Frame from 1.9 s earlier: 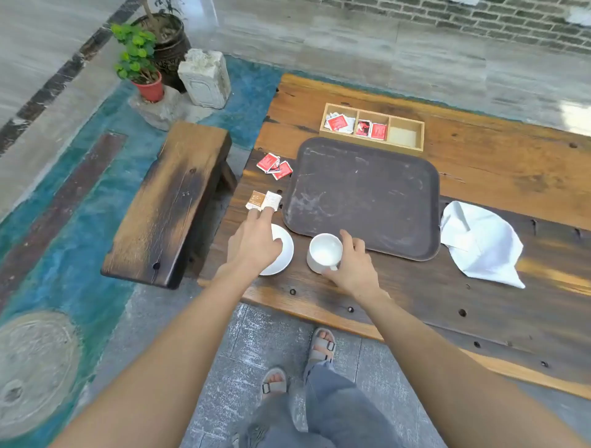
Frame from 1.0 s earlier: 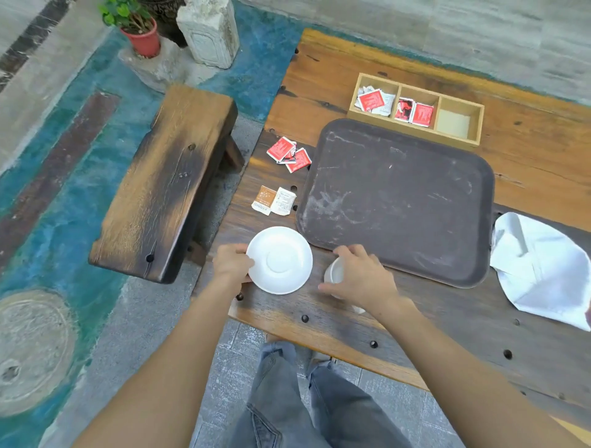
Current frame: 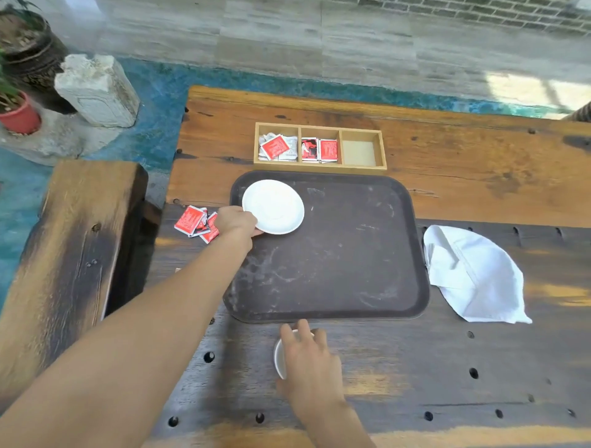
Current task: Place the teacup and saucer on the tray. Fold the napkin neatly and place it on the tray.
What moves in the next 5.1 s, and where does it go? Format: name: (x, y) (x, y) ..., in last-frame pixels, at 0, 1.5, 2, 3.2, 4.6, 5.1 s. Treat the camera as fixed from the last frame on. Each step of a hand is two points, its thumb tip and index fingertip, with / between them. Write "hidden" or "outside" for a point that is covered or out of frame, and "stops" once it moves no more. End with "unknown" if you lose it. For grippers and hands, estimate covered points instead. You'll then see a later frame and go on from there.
white teacup: (287, 357) (269, 196) (269, 193) (274, 197) stops
white cloth napkin: (475, 274) (475, 274) (475, 274) (475, 274) outside outside
left hand: (254, 226)/(251, 213) (260, 305)/(253, 268) (259, 305)/(252, 269) (387, 293)/(392, 267) outside outside
right hand: (287, 378)/(286, 332) (267, 217)/(262, 179) (246, 202)/(275, 178) (499, 329)/(507, 312) outside unknown

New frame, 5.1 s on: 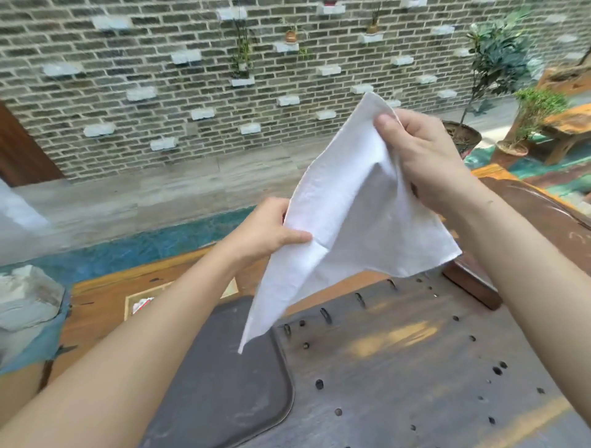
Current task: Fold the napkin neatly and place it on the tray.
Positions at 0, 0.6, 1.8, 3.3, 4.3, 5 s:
white cloth napkin: (351, 212) (318, 253) (249, 405) (266, 386) (247, 374) (219, 351)
left hand: (311, 238)/(305, 230) (198, 236)/(200, 239) (148, 446)/(159, 447) (205, 394)/(205, 374) (237, 342)/(233, 345) (183, 345)/(178, 327)
right hand: (378, 116)/(370, 144) (418, 166)/(414, 173) (349, 386)/(346, 396) (345, 361)/(351, 367) (284, 370)/(294, 364) (252, 342)/(247, 324)

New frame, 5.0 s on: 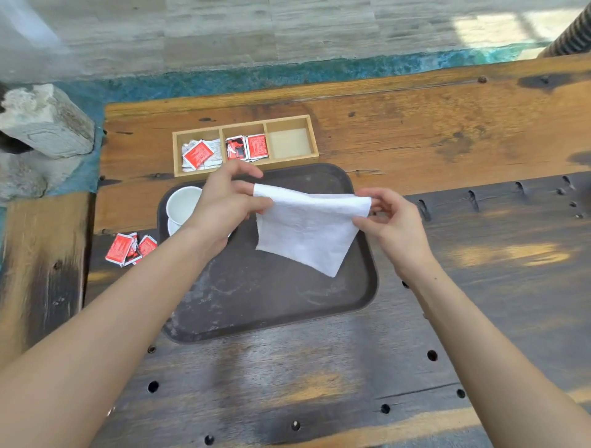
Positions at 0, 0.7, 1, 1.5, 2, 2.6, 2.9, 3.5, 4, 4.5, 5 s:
white cloth napkin: (308, 224) (310, 263) (304, 255) (305, 255) (299, 257) (314, 251) (305, 255) (318, 258) (311, 263) (311, 261) (313, 249)
left hand: (267, 206)/(260, 181) (258, 223)/(258, 224) (256, 242)/(255, 238) (280, 220)/(280, 202) (269, 229)/(268, 232) (273, 269)/(289, 239) (267, 269)/(277, 247) (275, 271)/(268, 264) (293, 262)/(292, 244) (300, 260)/(308, 254) (302, 264)/(306, 227)
right hand: (358, 223)/(355, 197) (359, 202)/(363, 204) (337, 215)/(336, 204) (325, 300)/(326, 306) (327, 276)/(324, 274) (351, 256)/(353, 237) (349, 265)/(341, 247) (361, 229)/(361, 233) (350, 250)/(352, 249) (321, 268)/(322, 273) (324, 265)/(334, 228)

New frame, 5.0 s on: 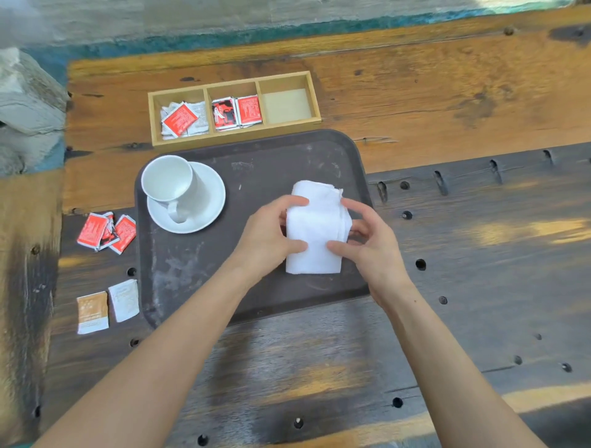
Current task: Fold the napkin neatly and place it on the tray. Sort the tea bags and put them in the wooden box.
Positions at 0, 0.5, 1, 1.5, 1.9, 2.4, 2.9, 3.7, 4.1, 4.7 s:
white saucer: (187, 199) (187, 199) (187, 199) (187, 199) (187, 199) (186, 201) (208, 211) (206, 210) (192, 215) (208, 213)
white teacup: (173, 185) (173, 185) (173, 185) (173, 185) (173, 185) (177, 185) (202, 196) (198, 195) (195, 193) (205, 202)
white cloth napkin: (316, 228) (328, 226) (317, 175) (315, 171) (309, 173) (309, 173) (309, 173) (316, 195) (321, 195) (321, 195)
left hand: (304, 247)/(307, 203) (314, 234)/(303, 213) (301, 190)/(293, 179) (294, 186)/(295, 169) (263, 212)/(262, 196) (154, 228)/(141, 213) (183, 245)/(170, 217) (186, 245)/(169, 218) (178, 243)/(170, 218) (177, 236)/(161, 205)
right hand: (329, 247)/(340, 204) (334, 208)/(338, 205) (340, 170)/(340, 162) (331, 176)/(337, 160) (308, 168)/(306, 165) (226, 214)/(224, 209) (244, 222)/(244, 222) (322, 227)/(313, 205) (169, 234)/(197, 172) (236, 204)/(211, 182)

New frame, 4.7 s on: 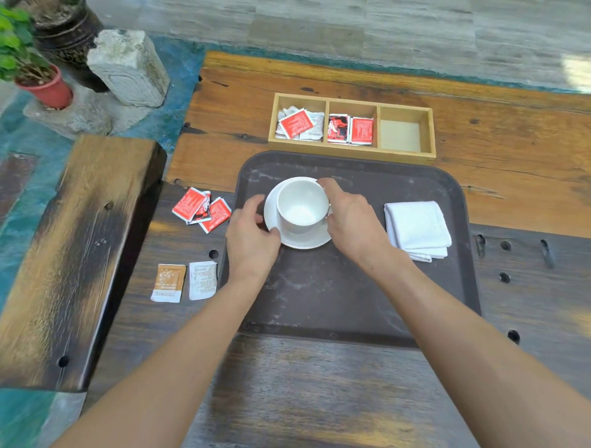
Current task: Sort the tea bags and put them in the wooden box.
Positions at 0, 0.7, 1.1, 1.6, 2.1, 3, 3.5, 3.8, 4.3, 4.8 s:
bunch of red tea bags: (201, 210) (201, 210) (201, 210) (201, 210) (201, 210) (209, 224) (216, 231) (202, 230) (212, 194) (201, 221)
white and orange tea bags: (186, 282) (186, 282) (186, 282) (186, 282) (186, 282) (200, 277) (195, 278) (182, 278) (168, 231) (132, 251)
left hand: (270, 231)/(266, 198) (305, 226)/(287, 187) (305, 228)/(286, 188) (222, 239)/(207, 203) (175, 288)/(150, 269) (203, 282)/(168, 255) (169, 290)/(176, 268) (166, 292)/(168, 276) (159, 245)/(156, 225) (117, 269)/(119, 248)
right hand: (342, 216)/(321, 188) (334, 209)/(326, 195) (335, 209)/(327, 194) (344, 205)/(342, 165) (219, 217)/(197, 193) (215, 226)/(205, 206) (226, 224)/(209, 214) (216, 223)/(202, 221) (217, 201)/(223, 193) (211, 218)/(207, 211)

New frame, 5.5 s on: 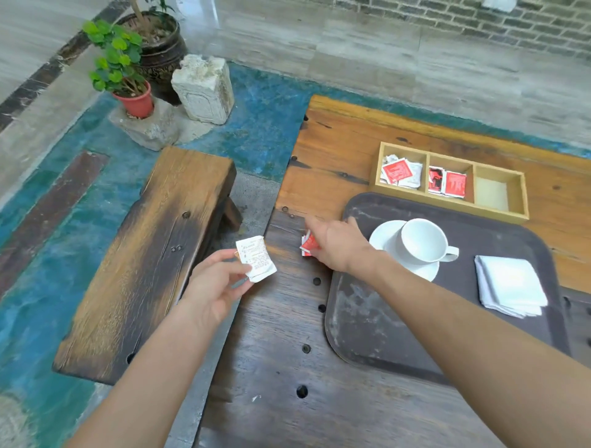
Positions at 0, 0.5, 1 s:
bunch of red tea bags: (308, 244) (472, 192) (446, 186)
white and orange tea bags: (256, 259) (341, 207) (388, 175)
left hand: (250, 274)/(247, 255) (330, 223)/(327, 202) (376, 190)/(373, 171)
right hand: (314, 243)/(313, 228) (482, 189)/(483, 180) (471, 175)/(476, 163)

